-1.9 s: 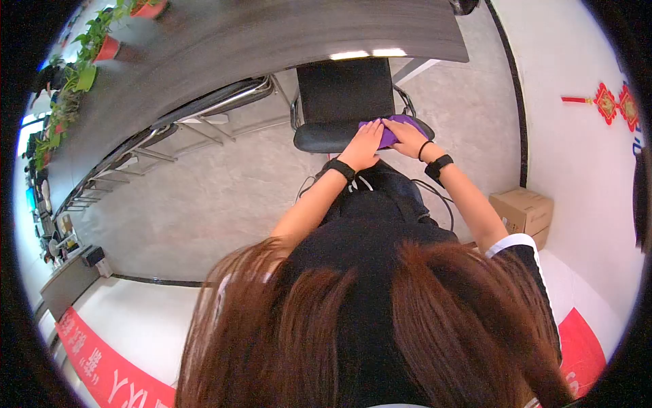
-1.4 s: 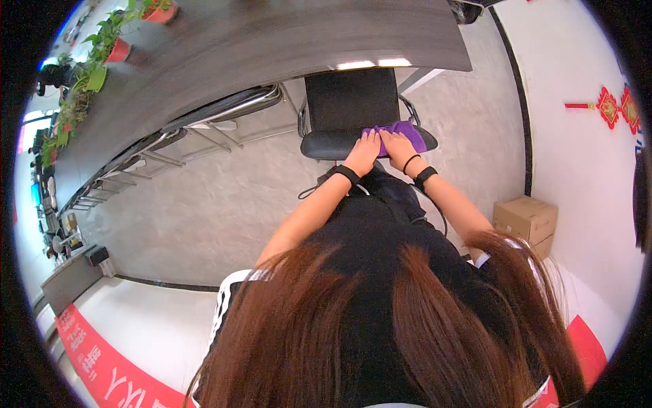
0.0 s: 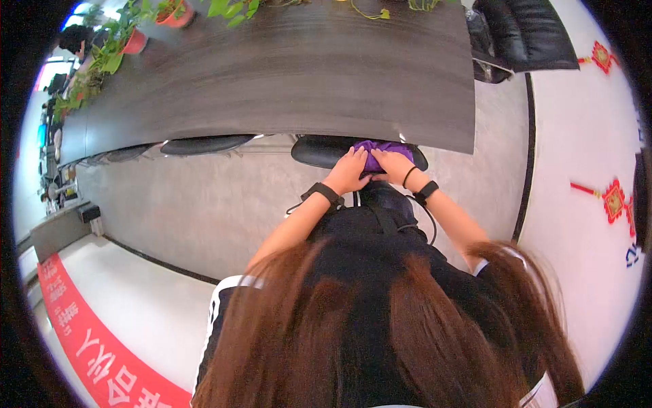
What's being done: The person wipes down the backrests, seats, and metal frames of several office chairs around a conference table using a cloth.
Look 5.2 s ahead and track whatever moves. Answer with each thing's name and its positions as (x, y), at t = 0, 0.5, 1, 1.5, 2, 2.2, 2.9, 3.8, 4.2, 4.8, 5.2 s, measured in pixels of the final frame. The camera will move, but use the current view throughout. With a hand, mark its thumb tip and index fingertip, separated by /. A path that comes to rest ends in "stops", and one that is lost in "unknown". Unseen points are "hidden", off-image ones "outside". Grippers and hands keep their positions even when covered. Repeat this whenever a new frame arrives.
purple cloth: (382, 155) (372, 150) (380, 153) (365, 147) (369, 131) (371, 136) (205, 144) (181, 150) (192, 142) (199, 143) (200, 141)
left hand: (364, 174)/(365, 151) (357, 174)/(364, 148) (358, 169)/(365, 150) (357, 164)/(360, 148) (354, 138)/(358, 134) (359, 145)/(364, 141) (195, 156)/(196, 146) (183, 169)/(175, 153) (193, 164)/(182, 143) (191, 155)/(189, 138) (190, 150)/(190, 145)
right hand: (375, 174)/(372, 151) (379, 176)/(367, 147) (376, 168)/(368, 147) (372, 160)/(372, 142) (380, 135)/(377, 128) (385, 141)/(382, 132) (213, 148)/(215, 139) (186, 172)/(183, 151) (201, 160)/(197, 133) (207, 148)/(201, 134) (206, 150)/(202, 136)

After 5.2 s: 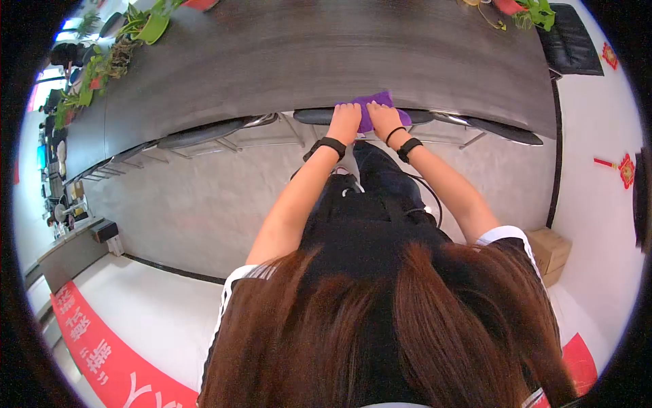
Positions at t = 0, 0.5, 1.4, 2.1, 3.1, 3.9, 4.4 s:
purple cloth: (371, 110) (372, 111) (370, 112) (368, 116) (373, 148) (359, 88) (348, 132)
black chair with chrome frame: (363, 117) (363, 117) (363, 117) (359, 117) (345, 128) (364, 123) (364, 123)
left hand: (352, 121)/(355, 114) (352, 126)/(355, 115) (353, 125)/(355, 113) (349, 123)/(352, 117) (358, 151)/(361, 142) (356, 113)/(337, 84) (331, 145)/(324, 139)
right hand: (378, 122)/(370, 105) (378, 122)/(372, 112) (375, 121)/(373, 113) (375, 124)/(371, 115) (375, 156)/(373, 137) (386, 109)/(367, 83) (358, 145)/(354, 141)

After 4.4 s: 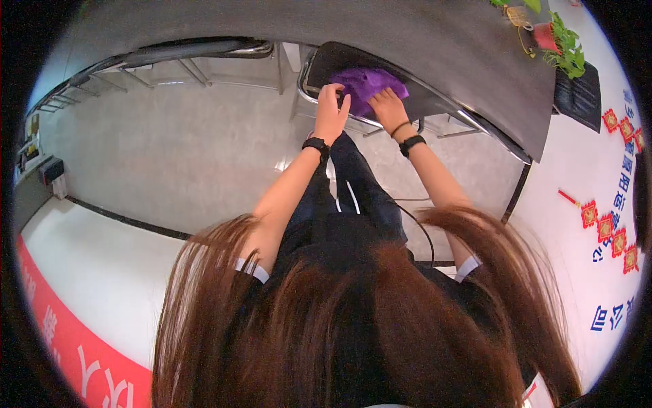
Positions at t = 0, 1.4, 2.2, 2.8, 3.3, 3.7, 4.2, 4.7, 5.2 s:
purple cloth: (367, 88) (396, 101) (395, 110) (340, 106) (373, 122) (410, 130) (400, 131) (339, 111) (312, 99)
left hand: (349, 95)/(341, 87) (400, 124)/(396, 116) (390, 128)/(394, 112) (325, 121)/(338, 101) (366, 132)/(373, 112) (408, 138)/(412, 127) (393, 133)/(399, 122) (329, 114)/(339, 101) (294, 97)/(311, 83)
right hand: (374, 106)/(369, 100) (406, 116)/(396, 108) (404, 124)/(395, 109) (334, 121)/(340, 93) (373, 127)/(375, 113) (415, 141)/(416, 127) (402, 136)/(403, 120) (341, 115)/(344, 102) (305, 101)/(312, 90)

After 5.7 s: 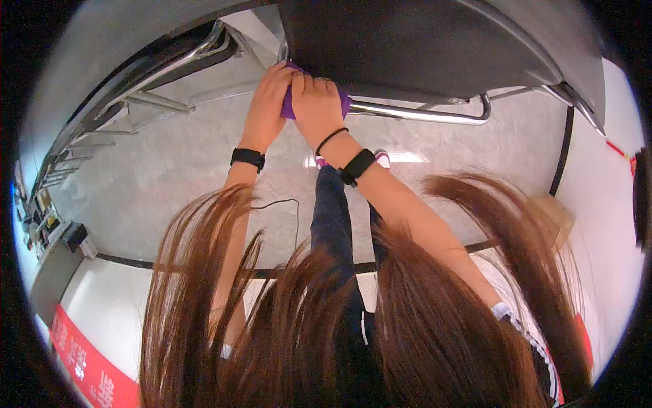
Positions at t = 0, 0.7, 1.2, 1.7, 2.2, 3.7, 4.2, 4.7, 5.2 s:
purple cloth: (311, 93) (399, 110) (478, 115) (481, 110) (484, 117) (384, 18) (496, 80) (515, 74) (434, 71)
left hand: (286, 100)/(296, 72) (383, 124)/(393, 96) (472, 129)/(482, 107) (483, 127)/(495, 102) (480, 138)/(494, 108) (341, 4)/outside (475, 73)/(476, 66) (488, 56)/(491, 53) (409, 64)/(401, 60)
right hand: (297, 93)/(300, 79) (400, 120)/(398, 93) (484, 124)/(484, 105) (496, 117)/(495, 97) (500, 130)/(500, 113) (420, 12)/(436, 13) (500, 76)/(517, 85) (527, 67)/(544, 79) (454, 70)/(463, 67)

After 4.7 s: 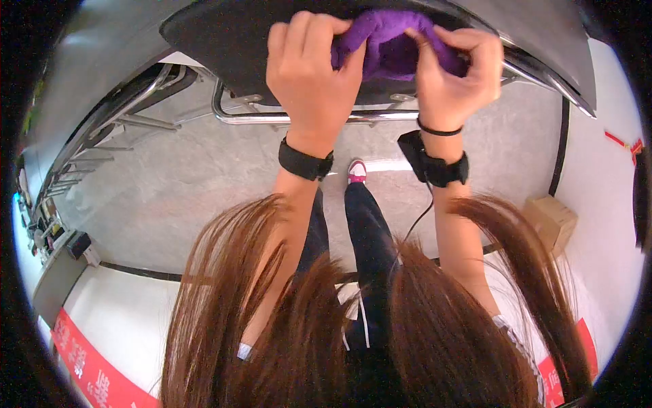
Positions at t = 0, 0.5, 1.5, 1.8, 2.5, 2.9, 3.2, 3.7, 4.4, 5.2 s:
purple cloth: (395, 44) (325, 72) (318, 42) (383, 64) (249, 108) (333, 120) (374, 116) (292, 137) (337, 127) (308, 164)
black chair with chrome frame: (336, 53) (336, 53) (336, 53) (336, 53) (336, 53) (336, 53) (336, 53) (336, 53) (323, 82) (319, 90)
left hand: (356, 36)/(342, 31) (307, 71)/(291, 69) (286, 49)/(274, 38) (350, 67)/(347, 51) (238, 112)/(232, 103) (320, 160)/(321, 146) (364, 136)/(371, 103) (267, 147)/(281, 102) (315, 167)/(318, 113) (264, 217)/(280, 164)
right hand: (420, 32)/(442, 37) (346, 65)/(347, 59) (346, 32)/(357, 25) (398, 58)/(416, 55) (280, 109)/(278, 97) (361, 143)/(342, 121) (392, 156)/(380, 122) (324, 137)/(273, 84) (363, 165)/(334, 106) (314, 182)/(296, 132)

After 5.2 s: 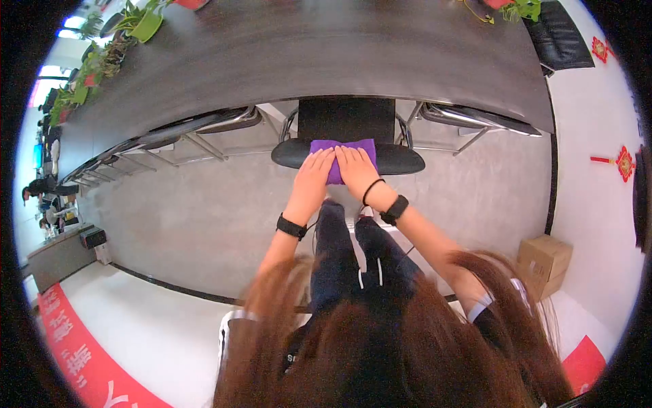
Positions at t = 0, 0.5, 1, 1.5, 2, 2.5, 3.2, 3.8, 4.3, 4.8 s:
purple cloth: (342, 158) (308, 152) (358, 151) (360, 152) (365, 110) (362, 99) (325, 57) (281, 74) (274, 81) (275, 81)
black chair with chrome frame: (347, 138) (347, 138) (347, 138) (343, 135) (344, 114) (351, 109) (344, 105) stops
left hand: (322, 177)/(334, 152) (305, 173)/(302, 142) (348, 162)/(351, 148) (346, 161)/(351, 149) (353, 124)/(356, 108) (349, 118)/(355, 93) (300, 76)/(310, 56) (257, 96)/(265, 77) (253, 106)/(257, 86) (255, 104)/(260, 84)
right hand: (343, 169)/(338, 147) (312, 163)/(306, 145) (362, 167)/(356, 145) (366, 168)/(358, 151) (371, 120)/(366, 114) (369, 113)/(361, 101) (330, 69)/(317, 59) (288, 94)/(277, 79) (281, 99)/(270, 84) (278, 99)/(270, 84)

